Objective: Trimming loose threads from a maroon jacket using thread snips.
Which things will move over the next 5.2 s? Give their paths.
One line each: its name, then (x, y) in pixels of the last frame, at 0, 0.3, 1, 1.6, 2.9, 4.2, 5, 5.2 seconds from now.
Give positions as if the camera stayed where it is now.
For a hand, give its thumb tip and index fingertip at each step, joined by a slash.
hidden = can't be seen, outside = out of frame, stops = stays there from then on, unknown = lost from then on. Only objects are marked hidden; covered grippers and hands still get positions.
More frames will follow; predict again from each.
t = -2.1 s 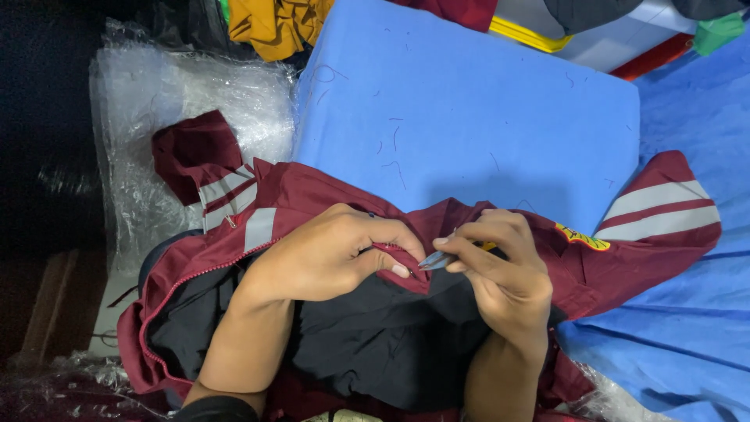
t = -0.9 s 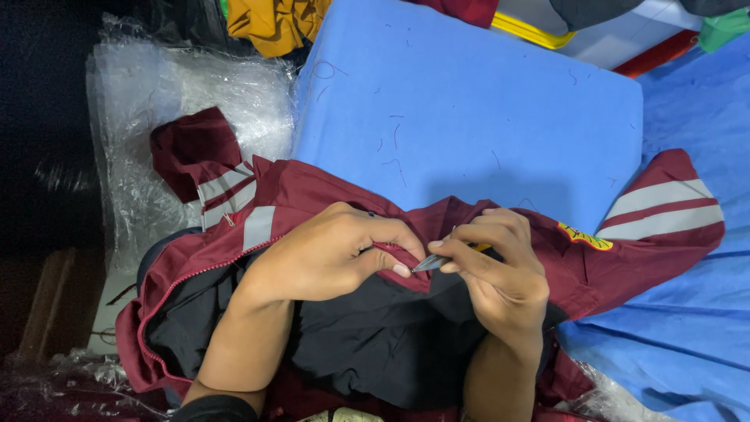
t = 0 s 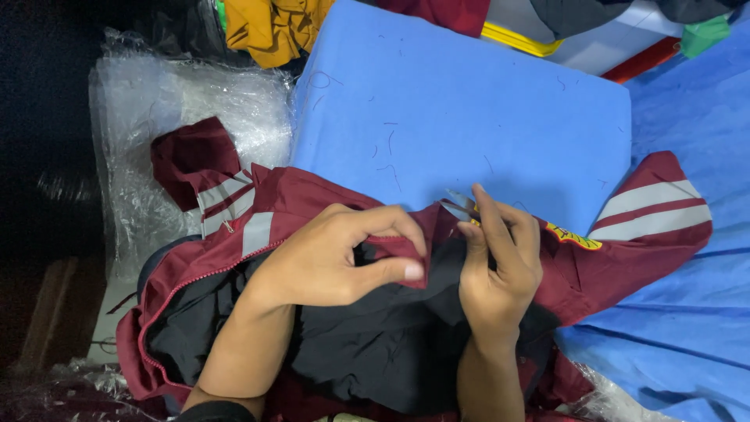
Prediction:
yellow thread snips: (475, 216) (473, 221) (463, 245) (459, 243) (477, 227) (458, 234) stops
left hand: (421, 268)/(420, 256) (414, 248)/(423, 218) (408, 254)/(416, 242) (406, 252)/(406, 238) (413, 249)/(406, 243) (412, 234)/(383, 243) (412, 234)/(375, 240) (411, 234)/(375, 239)
right hand: (475, 218)/(479, 191) (468, 221)/(476, 194) (459, 230)/(446, 229) (458, 228)/(447, 224) (473, 222)/(479, 200) (446, 227)/(460, 214) (437, 232)/(452, 217) (435, 232)/(452, 216)

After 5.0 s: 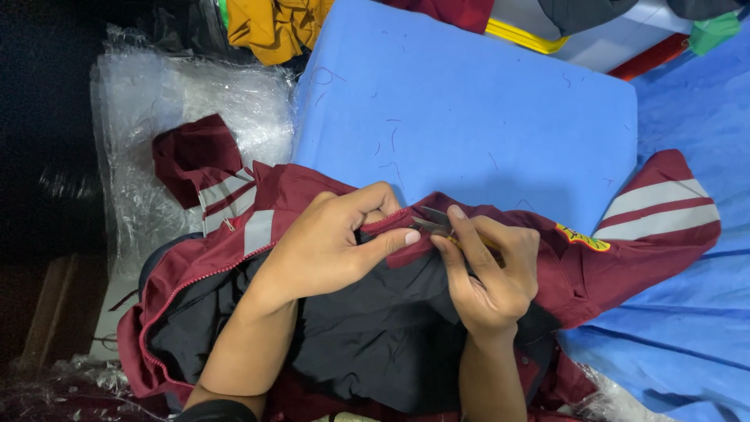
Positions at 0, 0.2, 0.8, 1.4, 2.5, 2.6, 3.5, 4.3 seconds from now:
yellow thread snips: (457, 233) (456, 233) (454, 237) (458, 234) (467, 242) (466, 242) (456, 245) (480, 229)
left hand: (414, 231)/(378, 238) (414, 232)/(377, 236) (414, 230)/(388, 235) (413, 232)/(382, 236) (405, 242)/(428, 228) (404, 244)/(427, 226) (391, 245)/(424, 233) (406, 246)/(435, 220)
right hand: (440, 230)/(455, 215) (438, 230)/(455, 214) (438, 231)/(452, 216) (444, 233)/(461, 211) (471, 231)/(452, 223) (466, 231)/(450, 223) (442, 239)/(440, 229) (481, 222)/(476, 209)

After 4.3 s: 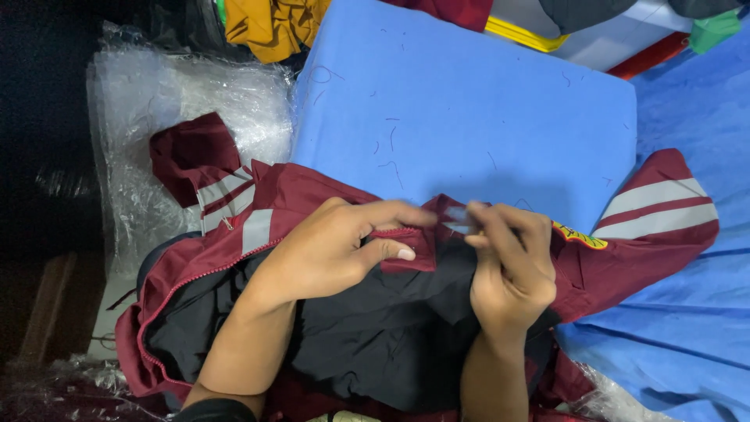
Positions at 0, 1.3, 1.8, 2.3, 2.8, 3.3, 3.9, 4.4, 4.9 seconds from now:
maroon jacket with black lining: (393, 292) (395, 293) (393, 293) (391, 300) (380, 306) (379, 315) (386, 283) (379, 288) (376, 295)
yellow thread snips: (480, 227) (491, 219) (471, 286) (483, 283) (569, 261) (655, 226) outside (469, 268) (490, 232)
left hand: (406, 244)/(435, 219) (413, 237)/(411, 229) (402, 230)/(423, 204) (399, 256)/(394, 230) (340, 231)/(333, 242) (318, 328)/(350, 259) (349, 228)/(374, 201) (357, 229)/(388, 216) (370, 246)/(381, 221)
right hand: (482, 221)/(477, 208) (501, 211)/(499, 206) (429, 243)/(447, 212) (447, 241)/(460, 253) (517, 217)/(529, 251) (586, 178)/(593, 204) (708, 132)/(707, 152) (416, 218)/(404, 186) (435, 182)/(434, 199)

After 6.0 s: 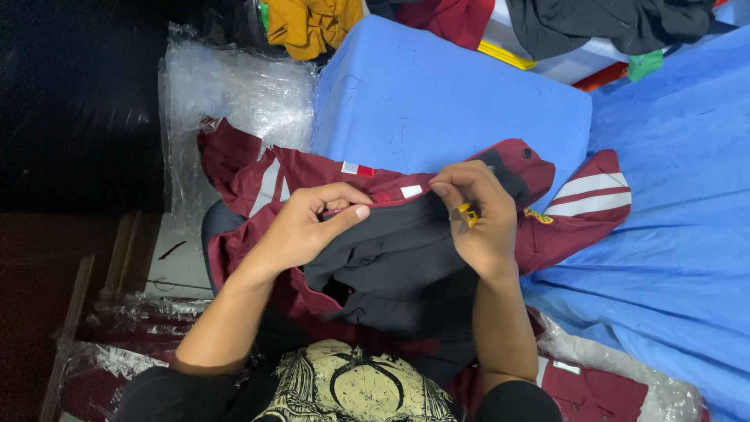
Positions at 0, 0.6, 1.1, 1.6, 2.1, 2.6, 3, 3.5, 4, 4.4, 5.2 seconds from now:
yellow thread snips: (465, 217) (443, 247) (430, 248) (435, 266) (444, 282) (443, 294) (429, 304) (443, 268) (437, 246) (431, 244) (429, 246)
left hand: (362, 210)/(374, 205) (354, 223)/(361, 218) (374, 227)/(382, 221) (377, 243)/(396, 208) (394, 245)/(408, 237) (392, 248)/(400, 242) (393, 257)/(405, 253) (388, 229)/(391, 229) (390, 222)/(393, 226) (392, 226)/(396, 229) (392, 223)/(399, 230)
right hand: (438, 179)/(433, 182) (407, 224)/(415, 207) (401, 216)/(402, 217) (404, 232)/(405, 241) (415, 246)/(412, 255) (415, 257)/(412, 263) (401, 265)/(400, 268) (433, 271)/(431, 237) (421, 249)/(420, 232) (416, 244)/(415, 232) (413, 245)/(414, 230)

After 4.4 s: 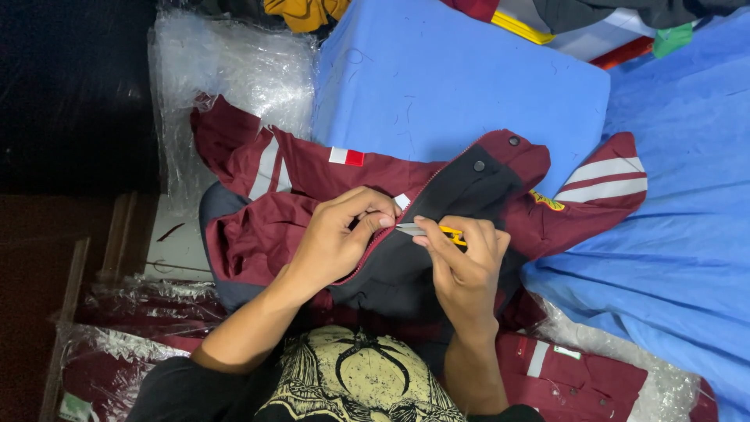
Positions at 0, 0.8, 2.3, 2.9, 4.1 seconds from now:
yellow thread snips: (436, 233) (434, 235) (450, 222) (448, 224) (410, 297)
left hand: (395, 214)/(400, 217) (395, 211)/(403, 218) (414, 181)/(414, 178) (353, 61)/outside (336, 234)/(380, 220)
right hand: (420, 232)/(419, 220) (416, 234)/(418, 218) (448, 222)/(438, 199) (443, 224)/(437, 203) (390, 264)/(379, 232)

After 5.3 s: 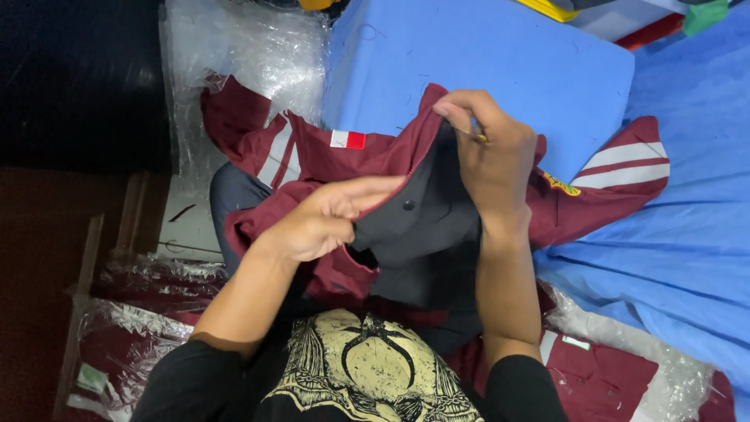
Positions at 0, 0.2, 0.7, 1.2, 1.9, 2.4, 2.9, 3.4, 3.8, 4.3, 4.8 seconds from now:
yellow thread snips: (478, 136) (495, 181) (465, 212) (521, 178) (507, 135) (503, 145) (403, 316) (377, 340) (401, 288) (454, 241) (454, 266)
left hand: (349, 244)/(400, 180) (335, 213)/(373, 121) (373, 229)/(408, 140) (318, 239)/(377, 180) (303, 203)/(385, 158) (346, 254)/(387, 161) (372, 253)/(397, 169) (363, 214)/(399, 183) (344, 214)/(395, 186) (382, 277)/(381, 208) (373, 257)/(375, 213)
right hand: (440, 105)/(439, 108) (470, 131)/(469, 127) (422, 192)/(424, 186) (487, 141)/(486, 153) (473, 120)/(481, 133) (478, 125)/(489, 114) (363, 274)/(366, 269) (362, 290)/(362, 280) (383, 255)/(395, 265) (435, 214)/(433, 212) (413, 254)/(412, 217)

